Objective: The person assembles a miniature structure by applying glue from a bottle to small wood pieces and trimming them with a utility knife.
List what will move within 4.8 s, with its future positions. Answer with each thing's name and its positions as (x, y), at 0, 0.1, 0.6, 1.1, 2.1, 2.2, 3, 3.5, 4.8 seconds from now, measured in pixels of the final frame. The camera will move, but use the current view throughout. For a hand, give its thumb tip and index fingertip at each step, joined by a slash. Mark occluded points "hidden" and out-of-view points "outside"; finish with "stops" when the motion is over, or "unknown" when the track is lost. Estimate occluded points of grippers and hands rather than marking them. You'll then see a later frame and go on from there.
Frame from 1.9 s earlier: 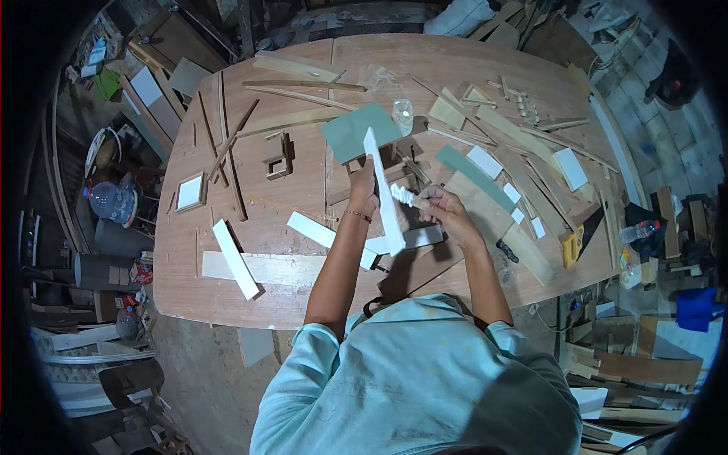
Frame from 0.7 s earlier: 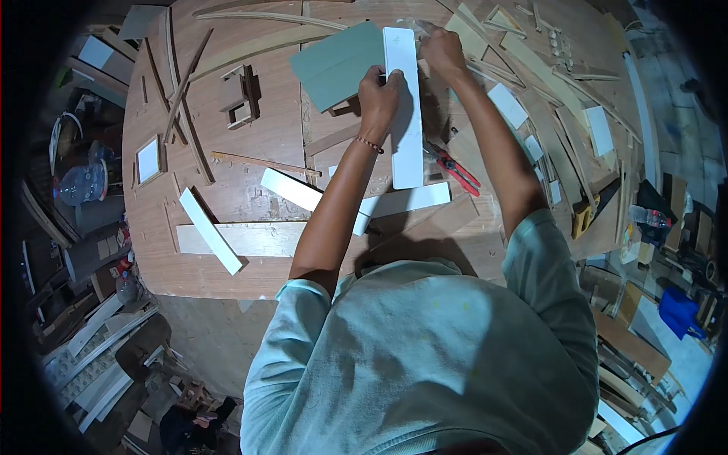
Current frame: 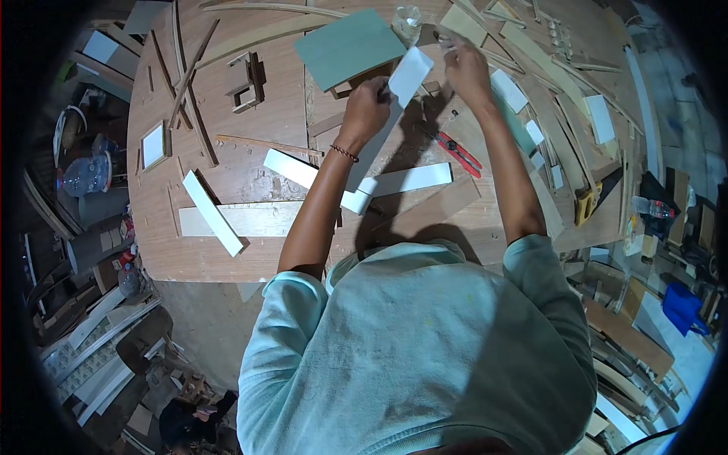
white-faced plywood strip: (388, 117) (392, 128) (383, 193) (407, 216) (418, 215) (420, 215) (454, 191) (403, 192) (406, 212)
left hand: (390, 97)/(391, 84) (391, 108)/(392, 96) (416, 164)/(414, 155) (340, 213)/(342, 205) (371, 241)/(367, 231) (377, 242)/(369, 233) (440, 247)/(440, 249) (408, 249)/(402, 243) (369, 239)/(361, 228)
right hand: (449, 52)/(444, 37) (435, 76)/(424, 56) (437, 164)/(432, 155) (462, 202)/(460, 194) (461, 189)/(457, 184) (463, 188)/(459, 183) (443, 194)/(450, 190) (451, 190)/(446, 178) (443, 191)/(437, 189)

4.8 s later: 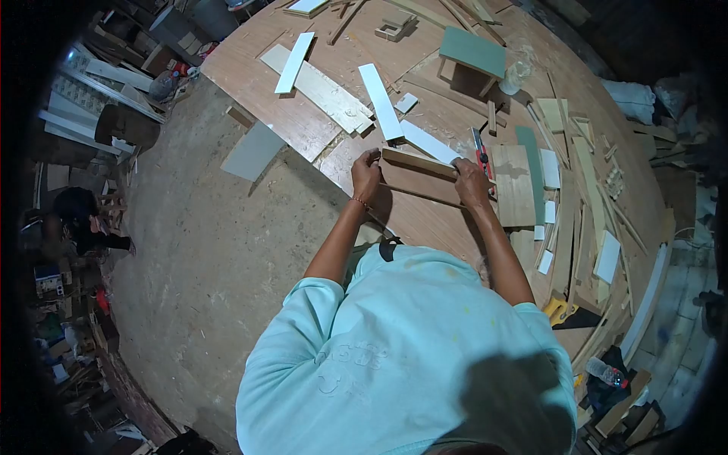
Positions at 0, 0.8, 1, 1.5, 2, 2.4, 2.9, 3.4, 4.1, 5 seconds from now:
white-faced plywood strip: (419, 164) (418, 164) (422, 164) (429, 166) (437, 169) (441, 170) (435, 169) (436, 170) stops
left hand: (374, 161)/(377, 150) (379, 161)/(380, 152) (386, 152)/(380, 150) (395, 147)/(380, 153) unknown
right hand: (458, 171)/(455, 165) (459, 170)/(453, 165) (460, 171)/(453, 166) (463, 176)/(465, 164) (482, 187)/(480, 175) (487, 191)/(483, 178) (470, 187)/(471, 174) (452, 180)/(453, 169) (454, 175)/(451, 169) (421, 163)/(420, 161)

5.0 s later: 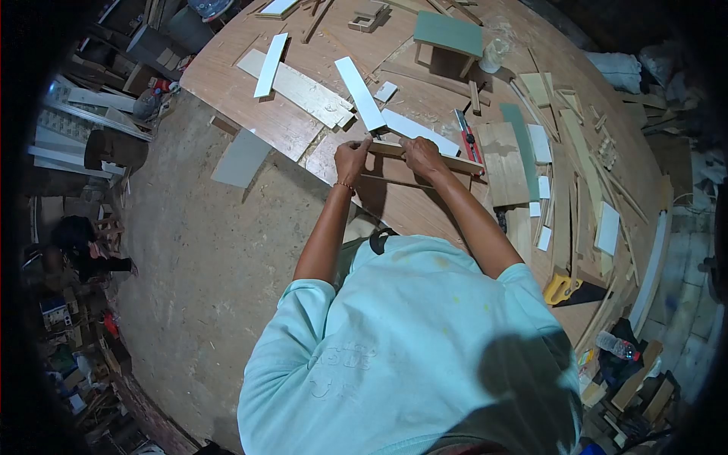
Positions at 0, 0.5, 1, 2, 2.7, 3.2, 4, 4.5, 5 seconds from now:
white-faced plywood strip: (427, 157) (424, 155) (429, 158) (421, 152) (414, 146) stops
right hand: (406, 150)/(405, 148) (403, 154)/(405, 148) (390, 151)/(392, 146) (394, 147)/(391, 144) (392, 148)/(389, 138) (386, 145)/(384, 135) (376, 145)/(370, 131) (383, 151)/(380, 134) (398, 153)/(394, 129)

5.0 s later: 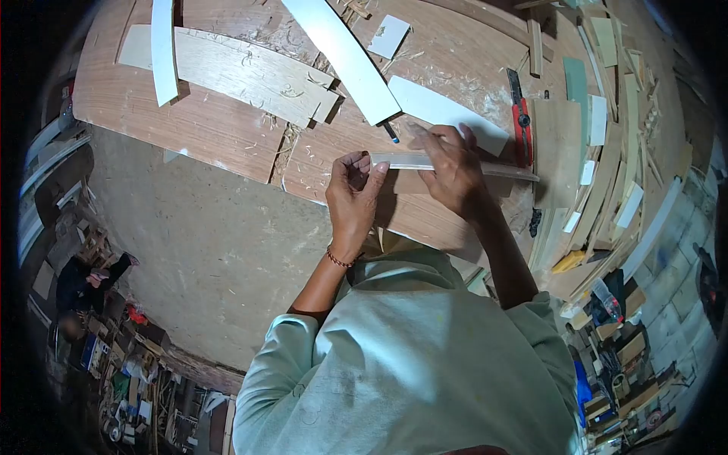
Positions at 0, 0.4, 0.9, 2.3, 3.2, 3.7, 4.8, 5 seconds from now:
white-faced plywood strip: (458, 165) (465, 166) (464, 167) (471, 173) (484, 170) (455, 161) (448, 161) (446, 160)
left hand: (384, 166)/(363, 158) (382, 164)/(366, 155) (385, 166)/(369, 160) (383, 163)/(374, 150) (431, 172)/(432, 146) (438, 159)/(444, 141) (465, 155)/(467, 149) (466, 155)/(469, 150)
right hand: (427, 169)/(419, 128) (420, 162)/(403, 125) (448, 169)/(437, 140) (448, 163)/(431, 146) (445, 162)/(436, 151) (504, 174)/(498, 148) (513, 168)/(508, 162) (511, 164)/(503, 154)

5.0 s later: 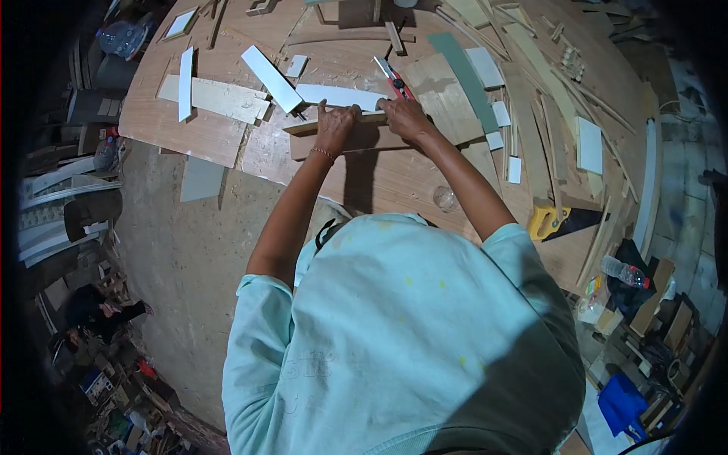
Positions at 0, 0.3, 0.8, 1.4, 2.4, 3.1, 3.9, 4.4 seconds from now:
left hand: (354, 117)/(355, 114) (352, 118)/(355, 113) (355, 116)/(358, 108) (384, 122)/(387, 107) (385, 115)/(387, 108) (366, 122)/(361, 102) (290, 144)/(278, 137) (289, 145)/(276, 137)
right hand: (393, 113)/(383, 108) (393, 113)/(386, 108) (407, 118)/(400, 106) (416, 119)/(403, 103) (413, 113)/(403, 105) (381, 120)/(374, 105) (305, 135)/(307, 120) (307, 132)/(310, 124)

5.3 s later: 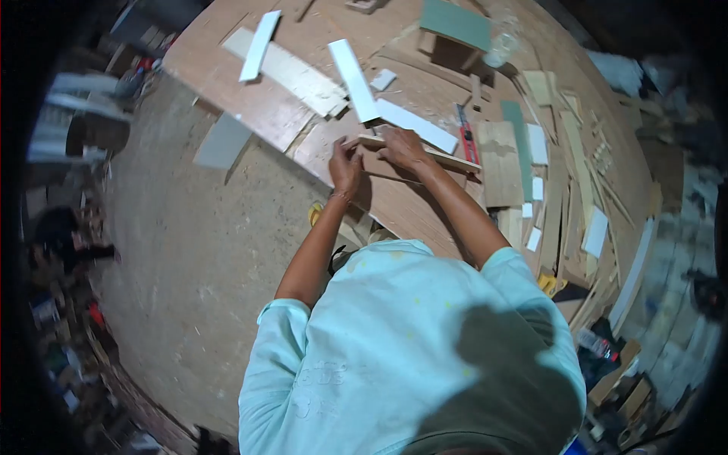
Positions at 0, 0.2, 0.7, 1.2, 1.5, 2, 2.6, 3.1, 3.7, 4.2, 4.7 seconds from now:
long white laminate strip: (354, 80) (354, 80) (354, 80) (354, 80) (354, 80) (354, 80) (354, 80) (354, 80) (354, 80) (353, 73) (356, 42)
left hand: (357, 152)/(346, 137) (364, 155)/(340, 134) (416, 152)/(426, 133) (438, 158)/(435, 154) (437, 158)/(436, 153) (437, 157)/(437, 154) (435, 157)/(445, 141) (442, 167)/(450, 142) (370, 120)/(367, 104) (326, 110)/(327, 106) (330, 72)/(334, 81)
right hand: (377, 152)/(386, 139) (397, 164)/(402, 146) (452, 170)/(454, 155) (460, 167)/(459, 164) (462, 162)/(459, 163) (466, 171)/(467, 157) (469, 171)/(467, 163) (461, 176)/(467, 158) (394, 111)/(397, 105) (364, 109)/(375, 90) (337, 93)/(371, 68)

